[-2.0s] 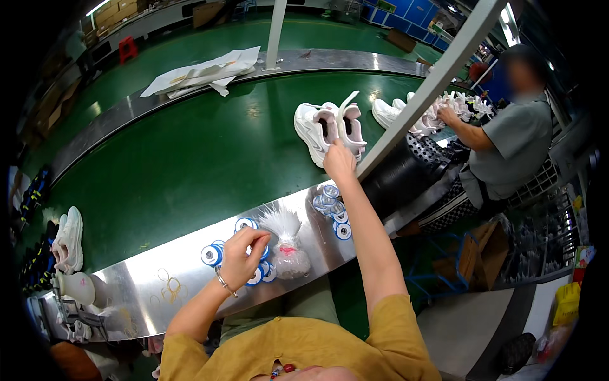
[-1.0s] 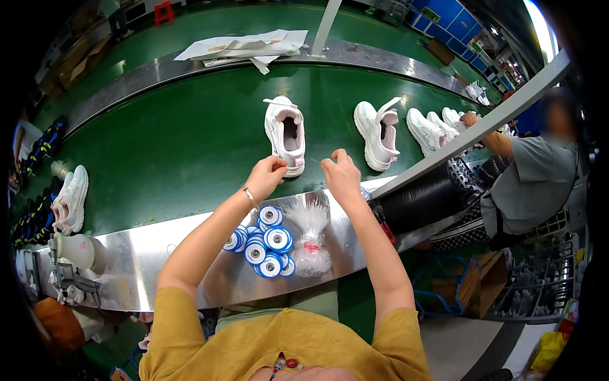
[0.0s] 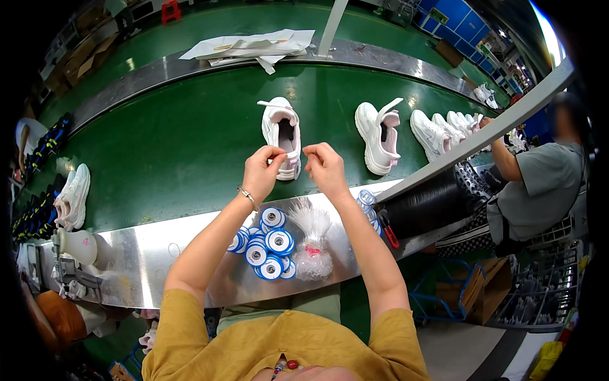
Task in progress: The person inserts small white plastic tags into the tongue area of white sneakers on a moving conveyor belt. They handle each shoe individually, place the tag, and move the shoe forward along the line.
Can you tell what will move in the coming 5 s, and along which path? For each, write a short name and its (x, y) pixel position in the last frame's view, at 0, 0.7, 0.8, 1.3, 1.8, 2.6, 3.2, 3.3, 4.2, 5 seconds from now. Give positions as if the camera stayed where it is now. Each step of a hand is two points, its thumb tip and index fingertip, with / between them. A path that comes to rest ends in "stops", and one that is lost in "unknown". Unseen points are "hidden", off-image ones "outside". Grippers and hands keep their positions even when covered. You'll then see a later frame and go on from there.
white sneaker with pink lining: (282, 135) (282, 135) (282, 135) (282, 135) (282, 135) (246, 140) (235, 143) (241, 144) (266, 154) (254, 155)
left hand: (283, 155)/(284, 155) (285, 159)/(285, 162) (277, 156)/(279, 159) (270, 164)/(277, 144) (263, 167)/(267, 145) (247, 127)/(256, 118) (244, 150)/(236, 136) (237, 149)/(232, 139) (269, 173)/(271, 150) (265, 179)/(256, 147)
right hand: (310, 154)/(305, 151) (293, 153)/(292, 154) (291, 152)/(291, 152) (279, 155)/(278, 156) (269, 163)/(269, 164) (270, 133)/(274, 113) (246, 138)/(239, 131) (260, 140)/(251, 137) (293, 150)/(291, 143) (279, 176)/(275, 161)

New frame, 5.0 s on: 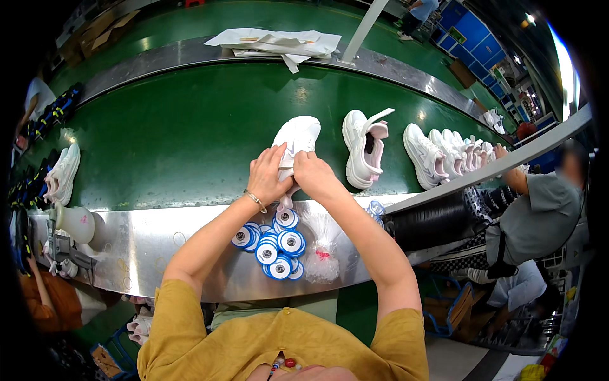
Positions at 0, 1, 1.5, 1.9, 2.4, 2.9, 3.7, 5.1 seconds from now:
white sneaker with pink lining: (294, 152) (265, 132) (248, 139) stops
white sneaker with pink lining: (364, 149) (333, 148) (324, 149) (317, 152) (320, 150) (310, 146) (289, 142) (262, 157)
round blue and white tag: hidden (265, 175) (242, 187) stops
left hand: (289, 177)/(285, 144) (275, 126)/(274, 112) (314, 148)/(315, 130) (303, 150)/(304, 135) (321, 147)/(331, 135) (303, 157)/(310, 148) (269, 152)/(276, 143) (314, 249)/(317, 238)
right hand: (303, 176)/(301, 160) (323, 160)/(329, 154) (339, 149)/(339, 138) (322, 146)/(319, 142) (362, 127)/(365, 119) (336, 121)/(333, 125) (298, 168)/(293, 164) (430, 303)/(429, 300)

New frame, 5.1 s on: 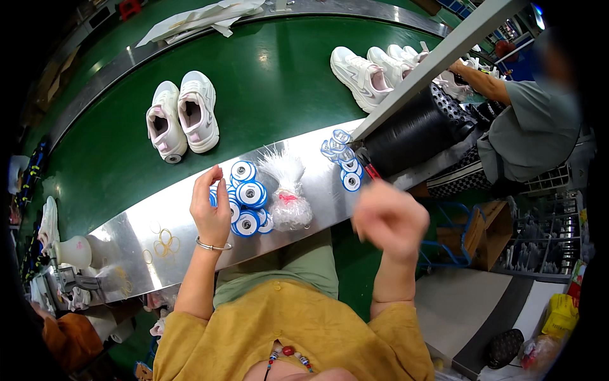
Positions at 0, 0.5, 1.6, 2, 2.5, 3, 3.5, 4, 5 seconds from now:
round blue and white tag: (251, 193) (251, 193) (251, 193) (251, 193) (250, 187) (246, 175) (252, 174) (262, 183) hidden
left hand: (221, 181)/(218, 168) (252, 195)/(251, 184) (286, 218)/(295, 228) (251, 201)/(239, 184) (251, 188)/(241, 187) (242, 178)/(242, 180) (248, 178)/(244, 182) (248, 175)/(251, 176) (297, 152)/(297, 147)
right hand: (361, 217)/(358, 213) (336, 199)/(337, 196) (281, 210)/(280, 203) (303, 194)/(299, 192) (291, 185)/(293, 183) (276, 188)/(275, 178) (276, 182)/(279, 184) (280, 177)/(279, 164) (308, 160)/(305, 151)

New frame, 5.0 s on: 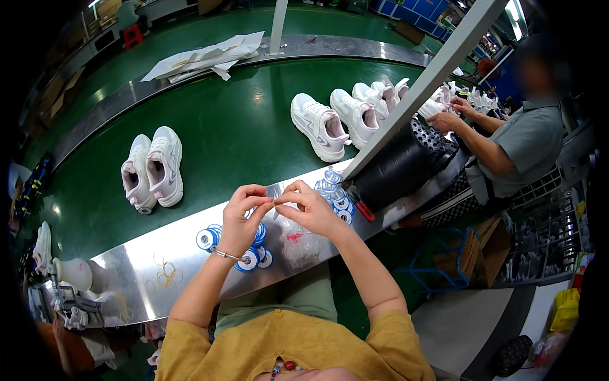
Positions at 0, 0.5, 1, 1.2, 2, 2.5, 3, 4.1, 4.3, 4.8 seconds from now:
white sneaker with pink lining: (319, 127) (322, 122) (303, 125) (303, 125) (304, 124) (304, 125) stops
left hand: (269, 205)/(269, 200) (300, 177)/(300, 172) (289, 165)/(289, 160) (281, 153)/(280, 149) (284, 140)/(286, 142) (284, 142)/(286, 145) (277, 132)/(279, 135) (288, 131)/(289, 133) (290, 136)/(293, 126) (293, 141)/(298, 122)
right hand: (280, 211)/(278, 203) (338, 144)/(341, 145) (323, 143)/(321, 147) (328, 153)/(328, 153) (307, 150)/(307, 149) (314, 151)/(313, 149) (313, 140)/(308, 133) (305, 131)/(304, 131) (304, 134)/(304, 135) (298, 137)/(297, 137)

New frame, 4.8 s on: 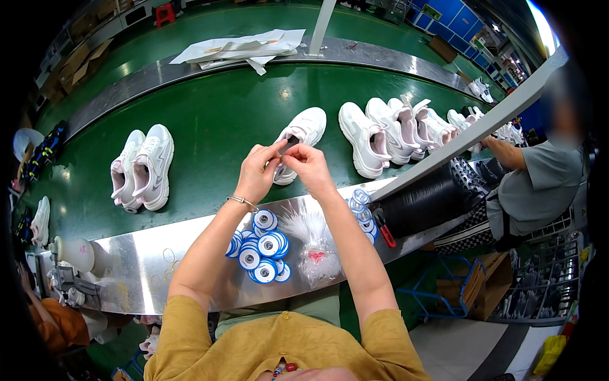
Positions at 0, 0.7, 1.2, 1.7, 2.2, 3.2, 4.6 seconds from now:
round blue and white tag: hidden hidden (280, 242) (280, 242) (280, 242) (297, 237) (325, 224)
left hand: (277, 162)/(285, 141) (287, 172)/(291, 153) (253, 199)/(254, 192) (338, 265)/(336, 244) (337, 268)/(339, 253) (301, 242)/(289, 230) (326, 223)/(325, 224)
right hand: (284, 158)/(284, 157) (297, 169)/(296, 172) (326, 196)/(325, 196) (324, 195)/(325, 197) (375, 166)/(370, 169) (341, 220)/(341, 221) (341, 227)/(342, 230)

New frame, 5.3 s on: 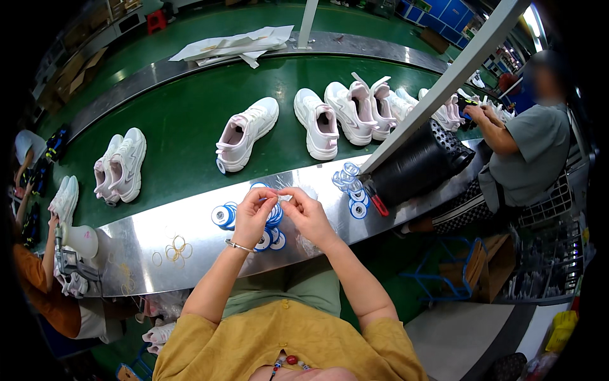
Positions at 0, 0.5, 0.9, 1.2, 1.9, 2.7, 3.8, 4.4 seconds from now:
white sneaker with pink lining: (317, 124) (316, 122) (309, 119) (283, 121) stops
white sneaker with pink lining: (349, 113) (349, 113) (349, 113) (349, 113) (339, 109) stops
round blue and white tag: (221, 166) (221, 166) (219, 160) hidden hidden (246, 150) stops
left hand: (275, 199)/(274, 196) (274, 198)/(274, 192) (226, 160)/(216, 139) (237, 142)/(232, 136) (255, 153)/(253, 144) (320, 140)/(319, 137) (325, 131)/(324, 132) (318, 127)/(317, 127)
right hand: (284, 204)/(283, 201) (326, 161)/(326, 162) (305, 141)/(307, 142) (266, 145)/(269, 146) (349, 130)/(351, 128) (351, 146)/(350, 144) (333, 126)/(330, 124) (335, 124)/(334, 125)

